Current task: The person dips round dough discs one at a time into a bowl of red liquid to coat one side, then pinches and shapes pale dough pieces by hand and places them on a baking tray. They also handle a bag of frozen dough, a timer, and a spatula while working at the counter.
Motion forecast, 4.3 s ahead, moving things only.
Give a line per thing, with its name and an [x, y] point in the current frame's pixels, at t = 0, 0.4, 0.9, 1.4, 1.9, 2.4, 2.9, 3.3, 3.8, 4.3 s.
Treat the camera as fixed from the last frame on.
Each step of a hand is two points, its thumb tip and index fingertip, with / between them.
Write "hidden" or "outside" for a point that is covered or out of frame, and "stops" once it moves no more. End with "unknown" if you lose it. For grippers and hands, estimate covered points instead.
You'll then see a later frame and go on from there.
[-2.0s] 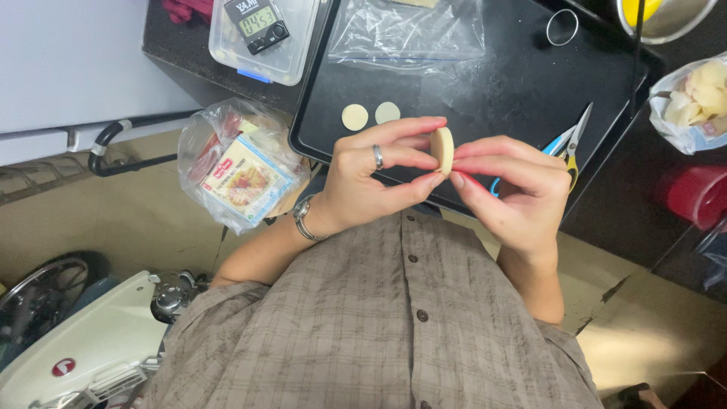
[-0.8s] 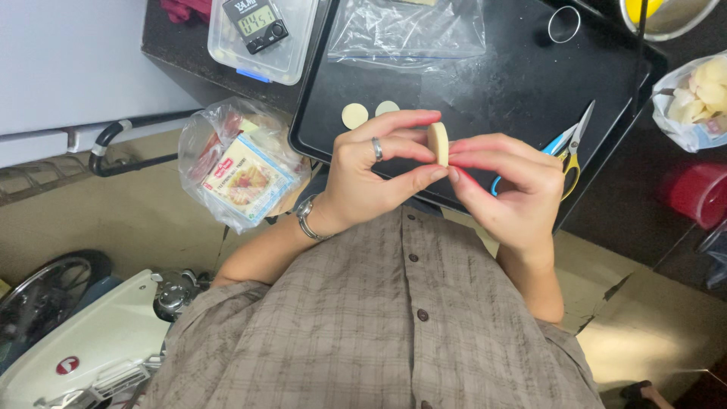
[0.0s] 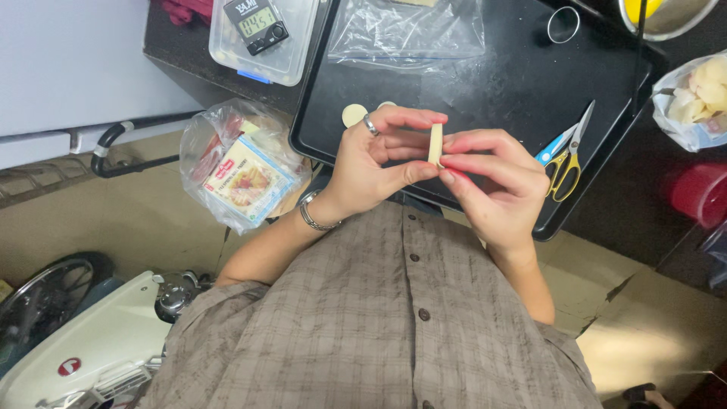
stack of round dough wrappers: [436, 144] [421, 164] [416, 134] [442, 151] [443, 153] stops
thin round dough wrapper: hidden [443, 156] [405, 144] [372, 134] stops
left hand: [430, 170]/[431, 124] [414, 169]/[427, 131] [408, 148]/[415, 101] [437, 182]/[430, 167] [437, 183]/[433, 170] [436, 185]/[433, 171] [435, 186]/[435, 171] [436, 186]/[435, 173] [436, 185]/[437, 170] [437, 179]/[435, 171]
right hand: [440, 170]/[448, 154] [458, 153]/[462, 151] [442, 153]/[444, 142] [450, 177]/[455, 164] stops

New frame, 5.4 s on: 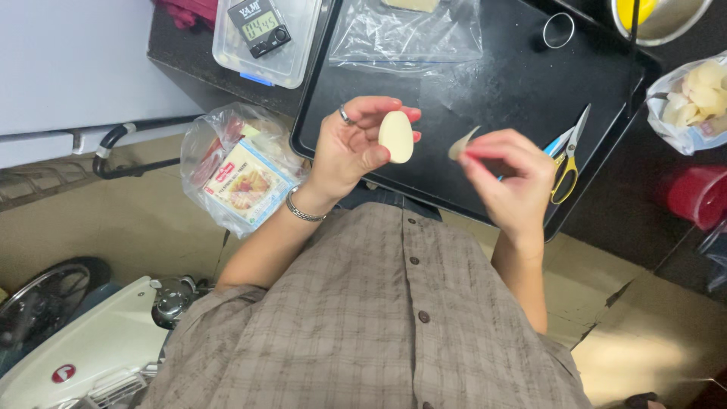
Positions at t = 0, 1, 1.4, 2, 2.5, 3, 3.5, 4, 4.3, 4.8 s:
stack of round dough wrappers: [395, 136] [442, 157] [441, 157] [445, 159] [445, 162] [444, 159] stops
left hand: [385, 154]/[397, 105] [436, 182]/[433, 168] [435, 183]/[433, 173] [438, 182]/[437, 173] [439, 183]/[437, 177] [438, 182]/[438, 175] [438, 184]/[437, 177] [437, 185]/[437, 176] [439, 190]/[433, 178] [431, 180]/[423, 161]
right hand: [463, 157]/[469, 149] [451, 179]/[457, 164] [449, 178]/[454, 163] [453, 183]/[457, 166] [454, 184]/[456, 169] [453, 183]/[457, 167] [452, 186]/[455, 168] [451, 186]/[454, 169] [447, 183]/[453, 172] [450, 185]/[462, 163]

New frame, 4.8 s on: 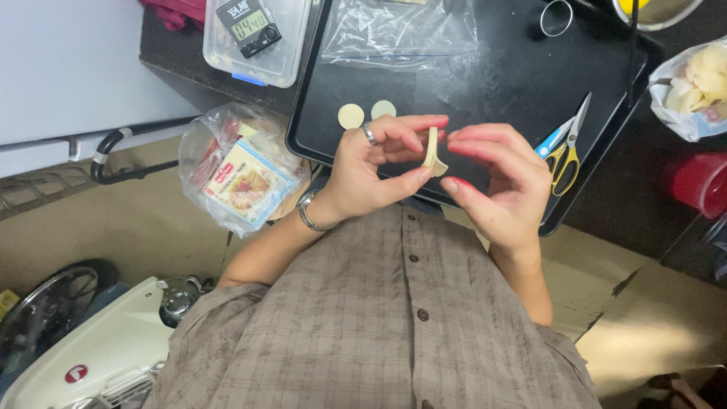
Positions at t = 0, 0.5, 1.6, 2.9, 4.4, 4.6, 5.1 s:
stack of round dough wrappers: [432, 149] [411, 157] [446, 145] [447, 142] [445, 141] [442, 145] [445, 149]
thin round dough wrapper: [440, 165] [451, 147] [402, 125] stops
left hand: [424, 171]/[415, 152] [397, 158]/[405, 122] [435, 171]/[435, 158] [435, 168]/[437, 155] [434, 165]/[435, 155] [439, 177]/[434, 160] [438, 177]/[432, 163]
right hand: [443, 175]/[455, 152] [471, 140]/[475, 142] [451, 168]/[458, 156] [453, 168]/[457, 153] [445, 172]/[455, 152] [449, 173]/[454, 157] [449, 175]/[454, 164]

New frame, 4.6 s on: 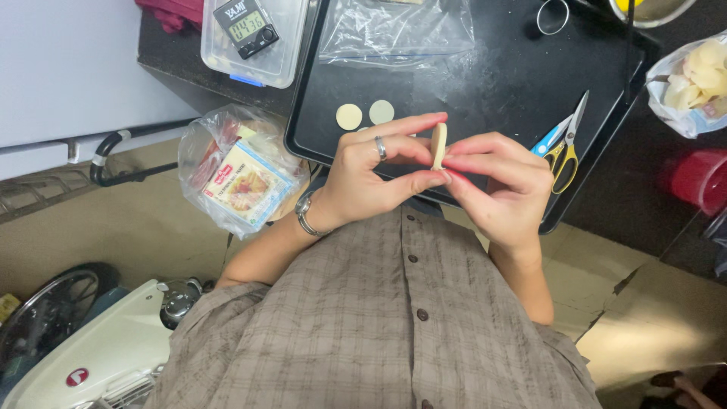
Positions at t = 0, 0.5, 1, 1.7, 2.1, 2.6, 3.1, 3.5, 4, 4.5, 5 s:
stack of round dough wrappers: [438, 145] [441, 149] [431, 148] [413, 130] [440, 140] [436, 143] [438, 150] [438, 154] [443, 151] [437, 152] [435, 155]
thin round dough wrapper: hidden hidden [440, 162] [414, 130] [400, 114] stops
left hand: [435, 177]/[430, 161] [434, 177]/[429, 164] [423, 167]/[415, 161] [415, 146]/[396, 147] [433, 168]/[429, 159] [430, 170]/[429, 159] [431, 175]/[432, 164] [431, 177]/[432, 169] [437, 179]/[434, 169] [435, 177]/[434, 167] [432, 182]/[429, 171]
right hand: [445, 173]/[450, 157] [446, 175]/[451, 164] [441, 167]/[452, 147] [440, 162]/[456, 135] [447, 163]/[453, 149] [449, 164]/[451, 154] [452, 171]/[452, 158] [451, 176]/[452, 161] [452, 173]/[458, 158] [450, 174]/[452, 161] [447, 179]/[449, 164]

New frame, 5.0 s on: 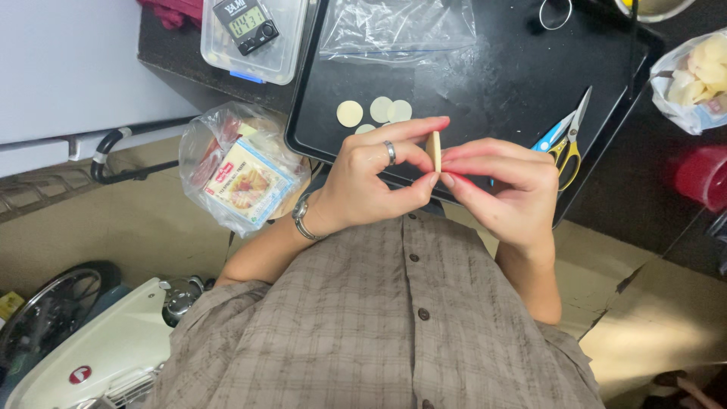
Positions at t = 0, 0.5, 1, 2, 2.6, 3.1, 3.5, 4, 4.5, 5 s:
stack of round dough wrappers: [434, 151] [433, 152] [434, 153] [433, 154] [432, 150] [419, 164] [392, 128] [441, 137] [439, 140] [436, 147]
thin round dough wrapper: hidden hidden hidden hidden hidden [444, 151] [439, 133] [390, 166] stops
left hand: [431, 179]/[427, 168] [429, 178]/[425, 171] [429, 179]/[425, 172] [430, 178]/[427, 169] [436, 181]/[431, 167] [411, 164]/[392, 172] [390, 135]/[380, 142] [433, 162]/[433, 150] [432, 168]/[433, 158] [431, 175]/[430, 165]
right hand: [447, 175]/[448, 160] [446, 175]/[446, 161] [446, 175]/[446, 162] [447, 171]/[448, 161] [444, 170]/[448, 161] [462, 143]/[466, 140] [447, 145]/[452, 137] [444, 162]/[451, 144] [448, 163]/[453, 150] [450, 170]/[452, 157]

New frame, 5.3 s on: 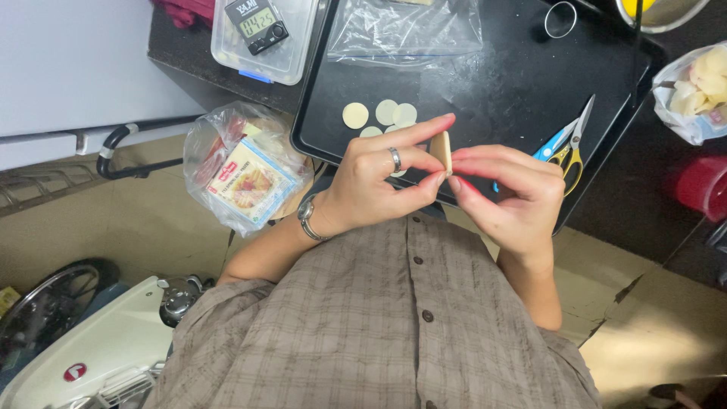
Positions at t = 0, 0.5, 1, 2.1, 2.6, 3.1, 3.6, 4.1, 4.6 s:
stack of round dough wrappers: [442, 152] [437, 156] [443, 151] [450, 141] [447, 142] [445, 150] [443, 148] [416, 143] [445, 142]
thin round dough wrapper: hidden [441, 174] [449, 165] hidden [396, 123] [396, 123] [396, 123] hidden hidden
thin round dough wrapper: hidden hidden hidden hidden hidden hidden [449, 167] [469, 138] hidden
left hand: [437, 177]/[437, 168] [435, 179]/[428, 171] [428, 175]/[419, 172] [439, 167]/[442, 156] [439, 168]/[440, 160] [438, 172]/[439, 166] [441, 172]/[431, 166] [404, 145]/[397, 151] [437, 164]/[439, 156]
right hand: [455, 175]/[458, 160] [452, 176]/[456, 165] [459, 153]/[465, 146] [454, 164]/[459, 151] [456, 164]/[460, 154] [457, 173]/[459, 159] [457, 167]/[461, 159] [490, 142]/[494, 136] [452, 168]/[456, 155]

